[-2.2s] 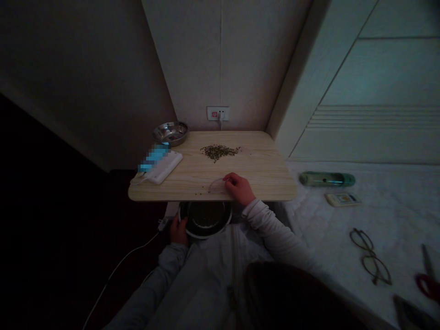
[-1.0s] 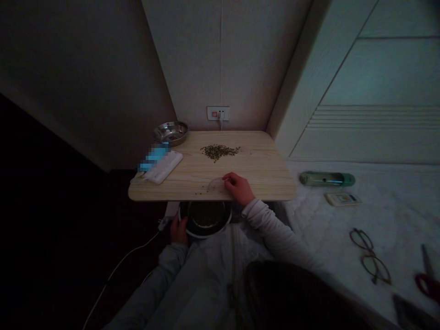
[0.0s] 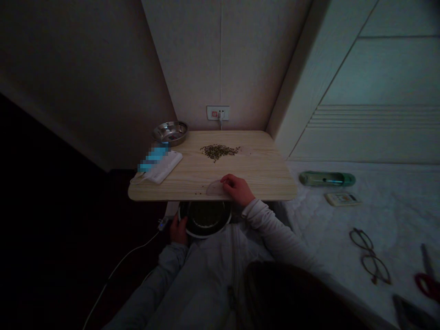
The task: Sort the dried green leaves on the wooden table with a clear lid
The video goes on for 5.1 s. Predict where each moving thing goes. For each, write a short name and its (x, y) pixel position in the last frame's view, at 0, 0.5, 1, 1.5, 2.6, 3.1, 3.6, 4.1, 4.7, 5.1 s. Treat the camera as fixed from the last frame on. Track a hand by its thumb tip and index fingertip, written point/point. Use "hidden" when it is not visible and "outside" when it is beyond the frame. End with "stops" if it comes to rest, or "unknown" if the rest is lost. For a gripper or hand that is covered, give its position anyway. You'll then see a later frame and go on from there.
clear plastic lid: (214, 188) (207, 184) (206, 186) (206, 186) (204, 186) (202, 187) stops
right hand: (225, 185)/(222, 183) (217, 180)/(213, 178) (216, 183)/(212, 180) (216, 182)/(213, 180) (213, 183)/(211, 180) (212, 184)/(208, 182) stops

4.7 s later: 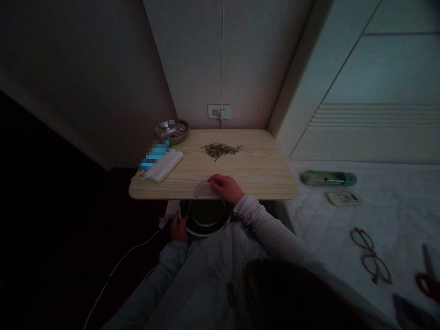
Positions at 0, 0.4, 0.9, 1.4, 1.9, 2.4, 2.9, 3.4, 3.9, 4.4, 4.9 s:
clear plastic lid: (203, 189) (204, 189) (204, 189) (210, 183) (208, 186) (212, 179) (211, 181) (212, 183) stops
right hand: (213, 185)/(209, 182) (212, 185)/(208, 182) (214, 184)/(210, 181) (219, 180)/(216, 178) (217, 182)/(214, 181) (222, 177)/(218, 174) (221, 178)/(217, 176) (221, 180)/(218, 178) stops

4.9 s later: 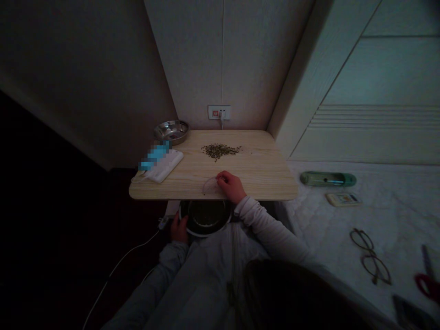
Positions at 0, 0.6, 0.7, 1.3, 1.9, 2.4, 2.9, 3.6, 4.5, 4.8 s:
clear plastic lid: (211, 186) (211, 187) (211, 187) (203, 190) (214, 185) (214, 185) (215, 185) (213, 187) (212, 188) (212, 190)
right hand: (220, 181)/(217, 180) (219, 182)/(217, 181) (220, 181)/(217, 181) (213, 187)/(209, 184) (224, 183)/(222, 181) (224, 183)/(221, 181) (224, 183)/(221, 181) (223, 184)/(220, 182) stops

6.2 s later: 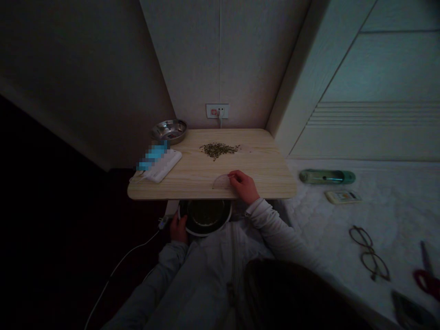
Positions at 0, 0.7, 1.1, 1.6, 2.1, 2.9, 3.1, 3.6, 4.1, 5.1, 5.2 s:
clear plastic lid: (221, 182) (219, 186) (218, 188) (219, 189) (215, 187) (203, 180) (218, 173) (240, 156) (245, 150) (219, 148) (216, 148)
right hand: (232, 179)/(229, 177) (229, 183)/(226, 181) (228, 184)/(226, 183) (228, 185)/(225, 184) (226, 185)/(223, 185) (211, 180)/(212, 178) (226, 173)/(227, 172) (247, 155)/(247, 155) (252, 150)/(252, 149) (226, 147)/(222, 145) (223, 147)/(219, 144)

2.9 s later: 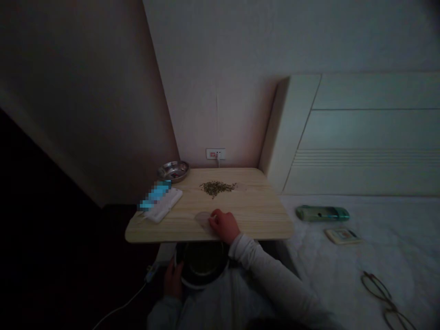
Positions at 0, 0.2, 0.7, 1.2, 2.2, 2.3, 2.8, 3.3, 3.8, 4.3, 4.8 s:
clear plastic lid: (203, 219) (218, 212) (238, 194) (242, 188) (218, 187) (215, 187) (212, 187) (212, 187) (212, 188) (214, 189) (214, 192)
right hand: (210, 220)/(212, 217) (225, 212)/(226, 210) (244, 193)/(244, 193) (248, 188)/(248, 187) (224, 186)/(221, 184) (222, 186)/(218, 183) (218, 187)/(215, 185) (218, 189)/(215, 187) (220, 191)/(215, 188) (221, 195)/(215, 189) (221, 198)/(215, 191)

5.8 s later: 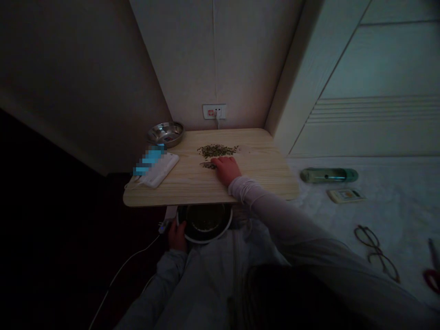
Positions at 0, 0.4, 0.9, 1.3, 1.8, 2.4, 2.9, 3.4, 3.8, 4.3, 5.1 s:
clear plastic lid: (212, 162) (211, 163) (211, 164) (211, 164) (211, 168) (209, 172) (208, 175) (207, 178) (206, 179) (213, 168) (236, 171)
small batch of dried green leaves: (210, 166) (209, 167) (208, 168) (208, 168) (208, 171) (206, 176) (205, 179) (204, 183) (204, 183) (211, 183) (211, 183)
right hand: (218, 168)/(211, 162) (218, 170)/(211, 165) (217, 170)/(211, 165) (218, 171)/(211, 165) (218, 174)/(211, 169) (217, 179)/(210, 174) (215, 183)/(208, 177) (215, 186)/(208, 182) (214, 188)/(207, 183) (227, 170)/(223, 166) (245, 172)/(243, 170)

